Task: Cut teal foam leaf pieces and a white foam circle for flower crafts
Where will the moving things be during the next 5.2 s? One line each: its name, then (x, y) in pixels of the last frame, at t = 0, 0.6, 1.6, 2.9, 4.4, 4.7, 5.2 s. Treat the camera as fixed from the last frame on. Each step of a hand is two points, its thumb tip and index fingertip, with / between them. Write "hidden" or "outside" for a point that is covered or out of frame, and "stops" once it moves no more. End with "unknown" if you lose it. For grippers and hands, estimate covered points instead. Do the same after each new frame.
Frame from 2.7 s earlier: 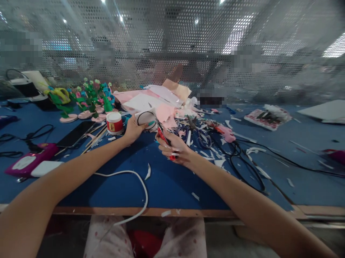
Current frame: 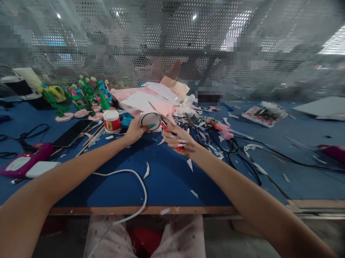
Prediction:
red-handled scissors: (164, 125) (162, 124) (171, 118) (162, 124) stops
left hand: (153, 126)/(149, 116) (152, 123)/(146, 114) (151, 121)/(144, 108) (148, 124)/(147, 115) (146, 117)/(141, 111) (151, 123)/(142, 109) (148, 120)/(138, 111)
right hand: (166, 126)/(157, 117) (162, 126)/(158, 115) (168, 119)/(166, 113) (163, 126)/(159, 115) (164, 126)/(158, 117) stops

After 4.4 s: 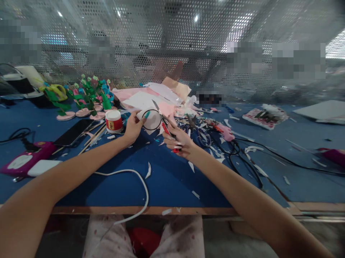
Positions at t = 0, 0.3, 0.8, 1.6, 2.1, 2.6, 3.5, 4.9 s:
left hand: (148, 117)/(143, 111) (152, 124)/(144, 109) (150, 120)/(140, 111) stops
right hand: (166, 127)/(160, 117) (166, 126)/(159, 120) (166, 127)/(159, 117) (167, 126)/(160, 127) (166, 127)/(159, 120) (165, 127)/(158, 120) (166, 127)/(158, 118) (163, 127)/(155, 119)

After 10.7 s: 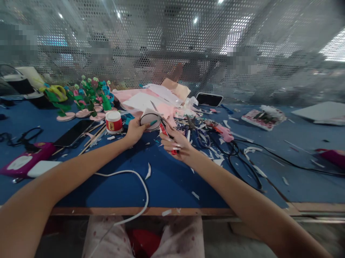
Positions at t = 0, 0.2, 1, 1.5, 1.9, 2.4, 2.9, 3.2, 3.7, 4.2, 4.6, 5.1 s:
left hand: (152, 124)/(150, 118) (149, 121)/(146, 117) (152, 126)/(150, 119) (154, 129)/(152, 123) (154, 125)/(149, 116) (152, 124)/(148, 119) (151, 123)/(147, 118) (153, 125)/(148, 120) (154, 128)/(151, 122) (154, 129)/(152, 125) stops
right hand: (165, 127)/(157, 124) (163, 128)/(155, 125) (164, 129)/(158, 119) (164, 129)/(159, 120) (164, 127)/(159, 117) (164, 127)/(159, 124) (164, 128)/(157, 122) (165, 129)/(159, 119) (165, 129)/(161, 119) (166, 128)/(160, 118) (166, 128)/(159, 119) (166, 128)/(159, 123)

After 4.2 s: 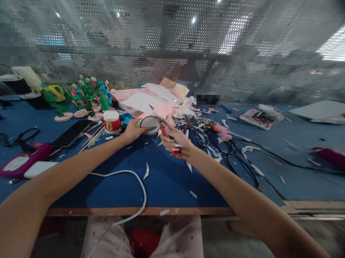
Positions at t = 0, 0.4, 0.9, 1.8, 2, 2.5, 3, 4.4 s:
white foam circle with black outline: (150, 124) (150, 126) (150, 127) (147, 121) (143, 120) (143, 119) (146, 122) (147, 117)
left hand: (152, 129)/(150, 125) (153, 131)/(151, 126) (154, 131)/(152, 126) (152, 124)/(148, 118) (149, 122)/(145, 117) (149, 122)/(146, 116) (152, 126)/(150, 118) (151, 120)/(142, 113)
right hand: (164, 128)/(158, 118) (164, 128)/(157, 119) (165, 128)/(157, 122) (162, 126)/(155, 123) (162, 128)/(156, 126) (162, 129)/(155, 127) (163, 129)/(155, 124) (161, 127)/(159, 118)

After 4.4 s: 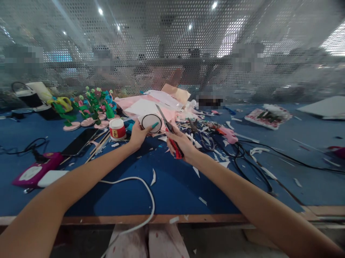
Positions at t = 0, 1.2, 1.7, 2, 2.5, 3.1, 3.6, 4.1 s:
left hand: (155, 125)/(146, 119) (154, 126)/(151, 121) (156, 130)/(153, 124) (158, 131)/(155, 126) (158, 132)/(157, 128) (154, 128)/(152, 122) (157, 130)/(155, 124) (159, 131)/(157, 125)
right hand: (165, 132)/(163, 123) (161, 141)/(162, 124) (162, 139)/(162, 124) (162, 139)/(164, 124) (164, 139)/(166, 125) (162, 139)/(164, 125) (164, 140)/(166, 124) (164, 141)/(170, 123)

